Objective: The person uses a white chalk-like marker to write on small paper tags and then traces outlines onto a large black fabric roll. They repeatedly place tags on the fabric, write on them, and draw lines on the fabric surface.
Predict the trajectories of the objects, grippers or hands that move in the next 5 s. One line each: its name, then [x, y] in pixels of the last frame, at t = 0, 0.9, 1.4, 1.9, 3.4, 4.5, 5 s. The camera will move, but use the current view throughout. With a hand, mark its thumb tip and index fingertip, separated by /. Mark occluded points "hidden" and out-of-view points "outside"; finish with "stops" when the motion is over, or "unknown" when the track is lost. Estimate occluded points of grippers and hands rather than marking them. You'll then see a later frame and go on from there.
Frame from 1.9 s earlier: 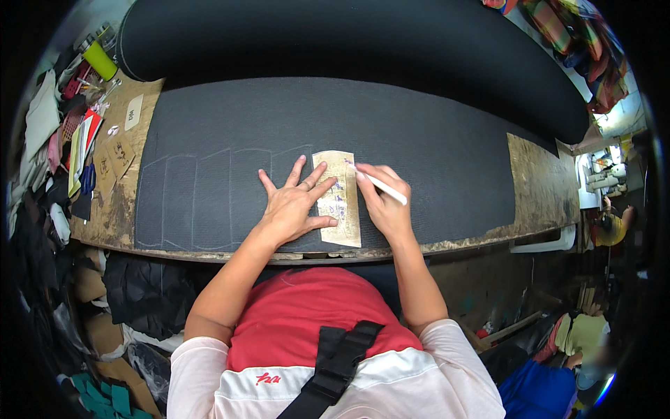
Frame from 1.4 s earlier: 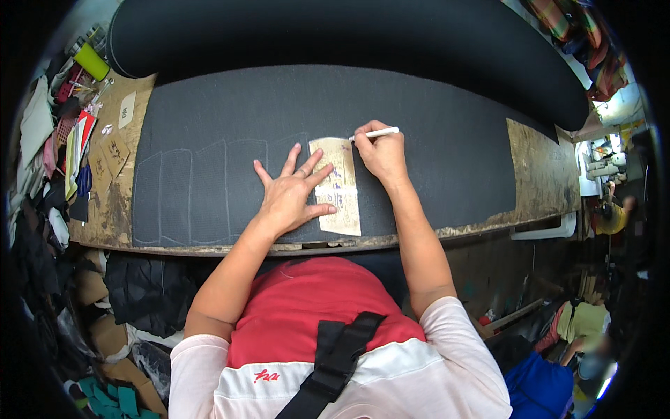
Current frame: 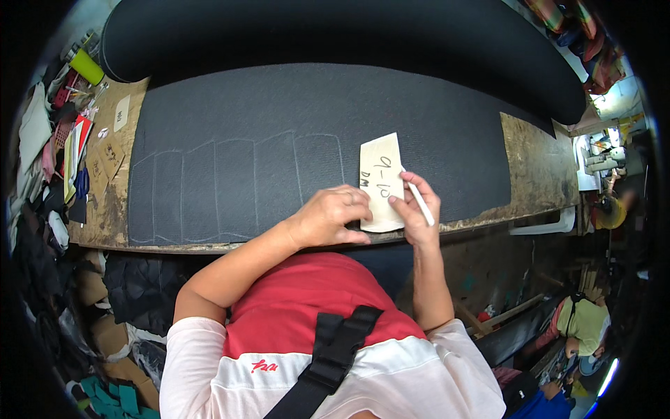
cardboard pattern template: [381, 182] [366, 189] [365, 180] [367, 175] [403, 178] [427, 162] [432, 176]
white chalk marker: [419, 199] [370, 140] [404, 207] [364, 231] [431, 147] [485, 230] [457, 199]
left hand: [367, 232]/[371, 210] [358, 210]/[360, 166] [358, 212]/[361, 168] [350, 190]/[352, 157] [399, 208]/[401, 170] [419, 151]/[425, 141] [427, 210]/[437, 169]
right hand: [392, 193]/[401, 171] [358, 137]/[357, 135] [391, 191]/[391, 190] [344, 228]/[344, 220] [420, 140]/[418, 142] [484, 211]/[468, 200] [442, 193]/[447, 178]

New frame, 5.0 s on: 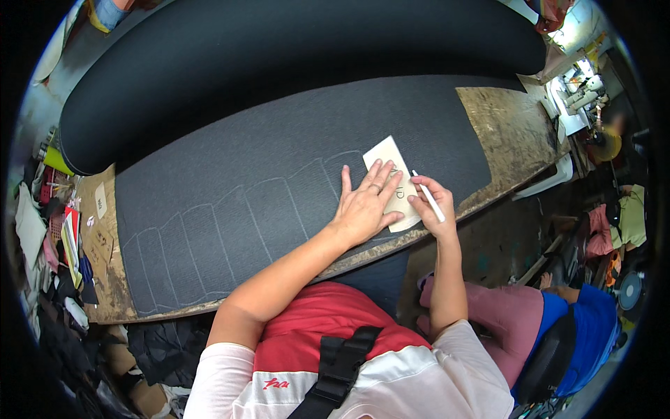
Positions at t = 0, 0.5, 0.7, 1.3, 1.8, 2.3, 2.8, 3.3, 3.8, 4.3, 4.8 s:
cardboard pattern template: [396, 182] [398, 189] [396, 183] [398, 182] [392, 183] [384, 173] [424, 153] [422, 172] stops
white chalk marker: [429, 197] [399, 146] [401, 128] [448, 228] [439, 220] [410, 201] [460, 176] [455, 182] [422, 126] [469, 205] [489, 192]
left hand: [399, 219]/[397, 174] [396, 211]/[390, 172] [396, 211]/[390, 173] [396, 209]/[389, 172] [387, 197]/[372, 155] [370, 155]/[354, 142] [406, 196]/[420, 184] [424, 203]/[421, 173] stops
right hand: [411, 197]/[412, 179] [382, 146]/[382, 145] [385, 132]/[386, 134] [433, 216]/[433, 216] [415, 201]/[415, 193] [387, 198]/[400, 176] [440, 176]/[441, 154] [447, 176]/[443, 164] [407, 127]/[409, 130] [455, 196]/[456, 195] [468, 179]/[468, 176]

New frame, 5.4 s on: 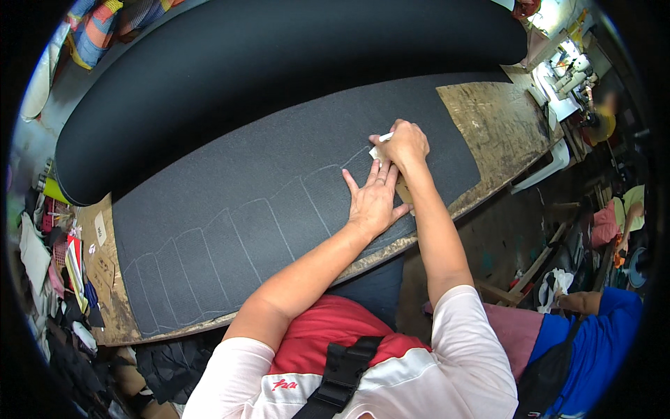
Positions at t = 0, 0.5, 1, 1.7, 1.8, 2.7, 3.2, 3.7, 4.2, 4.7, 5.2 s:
cardboard pattern template: [401, 184] [452, 138] [432, 165] [433, 173] [432, 176] [431, 166] [408, 167] [372, 153] [416, 117] [409, 146] [411, 146]
white chalk marker: [384, 138] [491, 175] [472, 190] [447, 140] [423, 129] [439, 209] [398, 117] [382, 121] [427, 173] [448, 188] [436, 123]
unrolled black fabric sheet: [291, 190] [291, 190] [291, 190] [291, 190] [291, 190] [291, 190] [278, 177] [253, 166] [255, 162] [277, 167] [277, 167]
left hand: [410, 209]/[394, 159] [409, 178]/[398, 153] [434, 189]/[434, 164] [430, 187]/[433, 166] [430, 186]/[433, 166] [428, 186]/[431, 166] [400, 205]/[391, 141] [351, 139]/[344, 108] [352, 150]/[360, 135] [405, 169]/[395, 133] [410, 172]/[396, 136]
right hand: [375, 141]/[395, 133] [469, 167]/[480, 154] [452, 181]/[460, 175] [431, 140]/[430, 139] [408, 133]/[410, 134] [444, 200]/[446, 203] [405, 160]/[394, 122] [381, 152]/[371, 116] [426, 157]/[426, 155] [436, 175]/[439, 166] [418, 118]/[418, 118]

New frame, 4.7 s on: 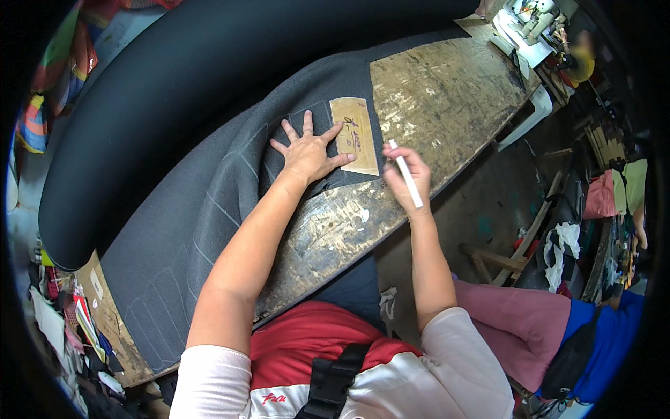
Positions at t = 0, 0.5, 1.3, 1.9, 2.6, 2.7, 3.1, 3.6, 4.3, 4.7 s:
cardboard pattern template: [355, 136] [357, 136] [388, 158] [411, 176] hidden hidden hidden hidden hidden hidden
white chalk marker: [406, 174] [380, 103] [405, 165] [443, 138] [427, 132] [428, 131] [426, 135] [410, 148] [386, 177] [355, 200]
unrolled black fabric sheet: [226, 193] [226, 193] [226, 193] [247, 205] [258, 196] stops
right hand: [390, 162]/[390, 152] [358, 103]/[360, 102] [384, 164]/[385, 164] [423, 129]/[420, 128] [411, 125]/[412, 127] [410, 124]/[412, 127] [405, 127]/[403, 130] [389, 141]/[391, 141] [364, 172]/[366, 171] [333, 200]/[330, 195]

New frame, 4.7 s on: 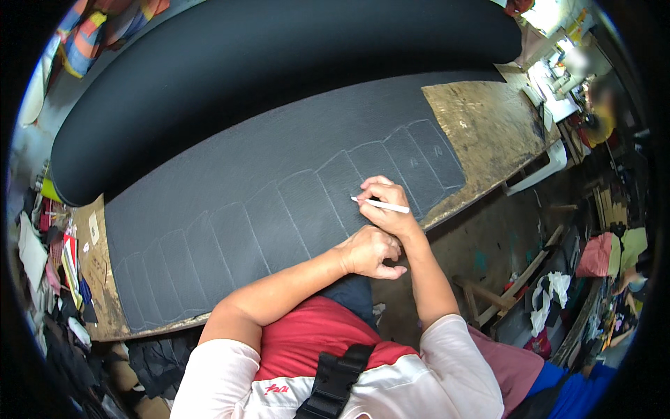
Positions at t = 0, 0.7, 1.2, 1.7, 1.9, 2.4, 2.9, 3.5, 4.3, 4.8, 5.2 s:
white chalk marker: [382, 204] [349, 219] [316, 231] [284, 237] [293, 234] [261, 240] [227, 238] [201, 247] [161, 245] [139, 259] [142, 265]
left hand: [398, 271]/[390, 261] [313, 302]/[312, 288] [287, 300]/[282, 287] [290, 313]/[286, 298] [288, 315]/[288, 302] [289, 317]/[297, 307] [295, 317]/[305, 302] [301, 312]/[311, 295] [298, 285]/[297, 259] [225, 269]/[215, 240] [233, 273]/[217, 243]
right hand: [362, 200]/[361, 195] [324, 214]/[323, 208] [287, 229]/[286, 224] [252, 238]/[250, 234] [262, 240]/[260, 236] [228, 250]/[227, 247] [194, 255]/[194, 252] [171, 268]/[171, 265] [141, 278]/[143, 275] [127, 277]/[128, 274] [130, 278]/[131, 276]

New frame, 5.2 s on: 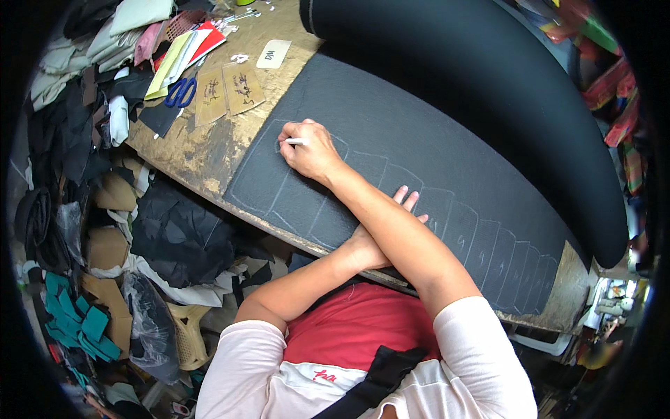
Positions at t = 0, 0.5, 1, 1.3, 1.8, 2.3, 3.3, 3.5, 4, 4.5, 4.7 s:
white chalk marker: [295, 141] [443, 153] [506, 206] stops
left hand: [415, 251]/[424, 216] [407, 260]/[415, 213] [466, 251]/[478, 209] [500, 282]/[515, 249] unknown
right hand: [284, 145]/[285, 142] [429, 167]/[436, 182] [495, 256]/[509, 247] [530, 294]/[538, 296] [534, 314]/[535, 316] [546, 318]/[548, 328] [547, 316]/[543, 328] [546, 316]/[542, 328] [549, 318]/[544, 327] [475, 294]/[470, 297] [428, 291]/[425, 292]

